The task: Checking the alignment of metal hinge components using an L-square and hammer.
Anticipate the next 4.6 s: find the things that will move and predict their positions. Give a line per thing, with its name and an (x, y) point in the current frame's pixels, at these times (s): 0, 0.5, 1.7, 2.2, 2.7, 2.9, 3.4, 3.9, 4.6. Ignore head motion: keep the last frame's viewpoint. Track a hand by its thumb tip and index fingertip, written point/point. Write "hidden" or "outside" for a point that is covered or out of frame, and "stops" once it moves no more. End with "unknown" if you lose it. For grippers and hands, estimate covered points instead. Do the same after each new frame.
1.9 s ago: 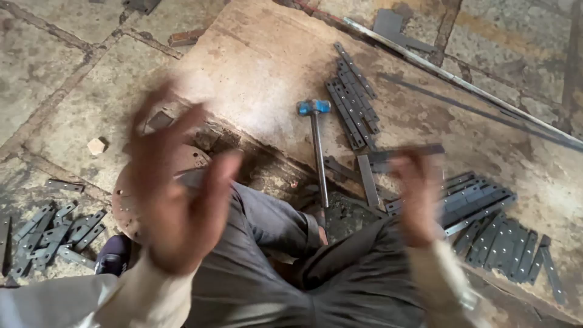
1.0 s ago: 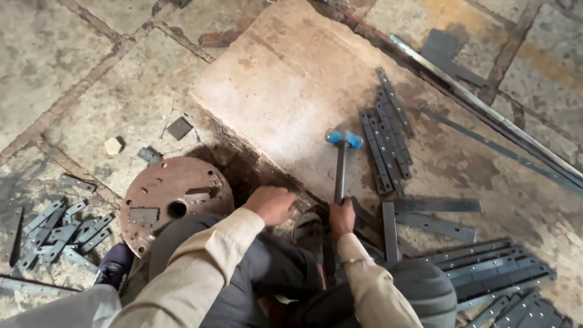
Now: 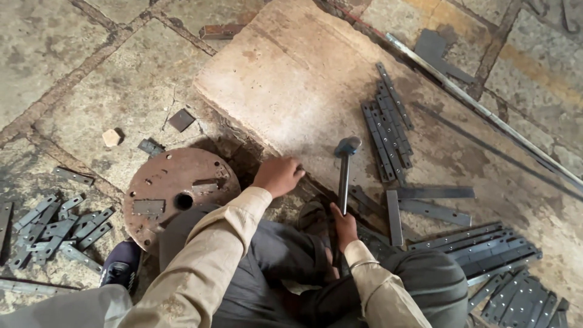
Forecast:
blue-headed hammer: (344, 182) (347, 181) (345, 179) (342, 177) (338, 181) (333, 177) (327, 185) (333, 177) (334, 174)
left hand: (304, 175)/(295, 174) (301, 164)/(294, 160) (302, 161)/(298, 166) (300, 161)/(298, 165) (300, 138)/(298, 142) (295, 121)/(289, 129) (316, 137)/(306, 141) (316, 153)/(308, 156) (319, 138)/(310, 145)
right hand: (332, 205)/(334, 219) (330, 194)/(335, 202) (332, 188)/(335, 193) (332, 187)/(336, 192) (330, 197)/(330, 204) (325, 198)/(323, 207) (314, 207)/(315, 210) (320, 196)/(325, 199) (327, 192)/(328, 195)

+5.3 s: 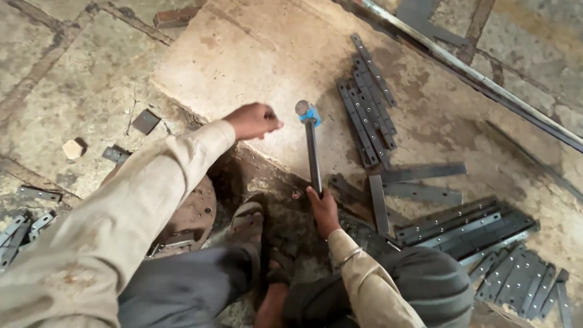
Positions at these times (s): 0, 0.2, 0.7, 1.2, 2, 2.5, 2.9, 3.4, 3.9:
blue-headed hammer: (313, 159) (316, 153) (320, 132) (322, 149) stops
steel L-square: (408, 173) (408, 173) (408, 173) (408, 173) (408, 173) (411, 175) (420, 155) (405, 89) (360, 83)
riveted metal hinge strip: (355, 125) (355, 125) (355, 125) (355, 125) (280, 126) (271, 112) (263, 93) (292, 84) (311, 72)
left hand: (284, 125)/(276, 129) (288, 112)/(282, 118) (290, 129)/(287, 134) (287, 128)/(284, 135) (286, 130)/(285, 141) (272, 116)/(275, 125) (266, 96)/(269, 108) (291, 103)/(296, 111) (311, 108)/(308, 119)
right hand: (308, 190)/(314, 197) (308, 182)/(308, 193) (311, 161)/(321, 165) (350, 149)/(363, 142) (330, 146)/(325, 149) (370, 192)/(398, 188) (374, 165)/(392, 162) (353, 176)/(363, 152) (325, 207)/(323, 177)

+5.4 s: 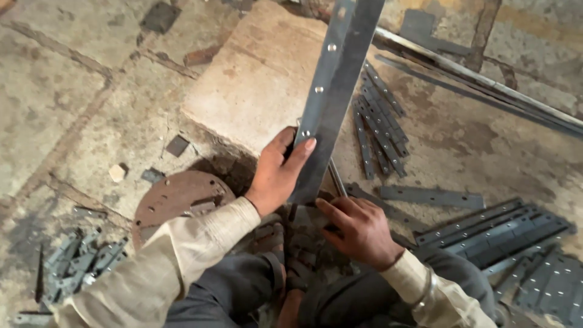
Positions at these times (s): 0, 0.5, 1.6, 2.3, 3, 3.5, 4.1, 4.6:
steel L-square: (335, 109) (333, 116) (334, 124) (335, 128) (319, 125) (286, 116) (292, 115) (299, 116)
riveted metal hinge strip: (316, 98) (317, 106) (319, 113) (322, 115) (303, 110) (269, 106) (275, 104) (280, 102)
left hand: (312, 143)/(308, 148) (307, 140)/(303, 158) (307, 142)/(309, 157) (310, 142)/(307, 161) (297, 133)/(300, 146) (267, 116)/(275, 124) (271, 114)/(283, 117) (274, 113)/(288, 117)
right hand: (325, 235)/(319, 203) (324, 236)/(319, 203) (325, 235)/(319, 207) (324, 237)/(319, 207) (318, 224)/(311, 196) (301, 206)/(290, 179) stops

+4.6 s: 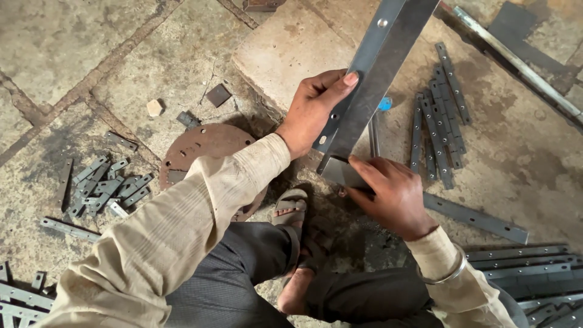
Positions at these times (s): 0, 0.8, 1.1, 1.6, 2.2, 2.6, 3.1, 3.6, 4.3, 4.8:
blue-headed hammer: (374, 138) (374, 138) (374, 138) (374, 138) (380, 138) (380, 127) (347, 128) (356, 121) (358, 119) (361, 134)
steel L-square: (375, 87) (467, 121) (453, 155) (449, 150) stops
riveted metal hinge strip: (361, 64) (359, 72) (363, 71) (376, 90) (308, 131) (324, 138) (324, 141) (330, 138) (325, 135) (323, 118)
left hand: (353, 76)/(362, 85) (351, 66)/(368, 93) (362, 73)/(377, 101) (369, 123)/(354, 107) (304, 145)/(295, 145) (311, 150)/(306, 150) (311, 152)/(309, 151) (312, 155)/(310, 145) (311, 150)/(309, 152) (321, 116)/(326, 121)
right hand: (349, 187)/(351, 157) (409, 162)/(423, 148) (416, 172)/(428, 171) (357, 164)/(356, 156) (371, 152)/(386, 141) (381, 144)/(390, 136) (357, 141)/(361, 152) (363, 133)/(365, 149) (360, 130)/(365, 144) (391, 142)/(411, 132)

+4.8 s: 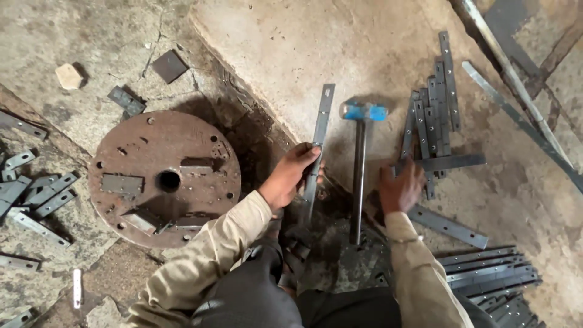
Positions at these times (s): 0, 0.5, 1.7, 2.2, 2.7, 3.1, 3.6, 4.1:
steel L-square: (430, 164) (416, 164) (416, 106) (395, 112) (392, 112) (394, 110) (387, 117) (390, 116)
riveted metal hinge strip: (318, 148) (339, 136) (376, 116) (370, 115) (376, 112) (386, 109) (387, 109) (391, 105)
left hand: (317, 147)/(321, 151) (347, 126)/(350, 130) (387, 134)/(381, 110) (383, 127)/(377, 105) (390, 126)/(383, 108) (398, 127)/(393, 103) (405, 122)/(397, 99) (396, 113)/(394, 96)
right hand: (379, 164)/(400, 155) (373, 183)/(390, 181) (361, 247)/(375, 213) (353, 253)/(360, 216) (353, 251)/(361, 215) (352, 253)/(363, 214) (351, 253)/(360, 221) (352, 256)/(359, 224)

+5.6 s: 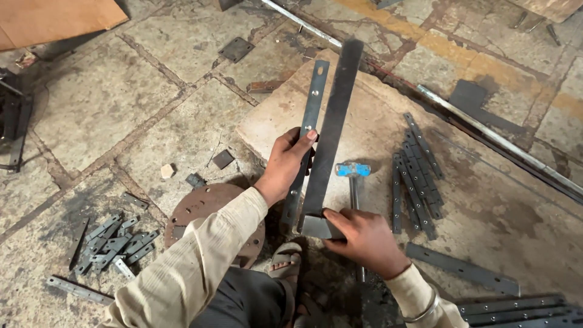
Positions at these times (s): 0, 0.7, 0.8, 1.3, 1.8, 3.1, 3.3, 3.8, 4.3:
steel L-square: (329, 141) (325, 144) (325, 143) (327, 140) (328, 144) (332, 143) (330, 142) (312, 149) (310, 152)
riveted metal hinge strip: (305, 144) (306, 141) (306, 141) (310, 137) (313, 139) (314, 137) (312, 131) (292, 116) (290, 116)
left hand: (312, 132)/(316, 143) (314, 132)/(315, 144) (312, 131)/(316, 142) (314, 128)/(320, 143) (307, 124)/(320, 131) (315, 126)/(323, 144) (312, 123)/(323, 135) (292, 107)/(303, 120) (290, 107)/(302, 117)
right hand: (326, 241)/(326, 211) (323, 245)/(322, 215) (323, 245)/(322, 215) (324, 246)/(323, 214) (322, 245)/(323, 213) (325, 246)/(326, 214) (324, 246)/(325, 215) (318, 265)/(311, 231) (313, 266)/(309, 230)

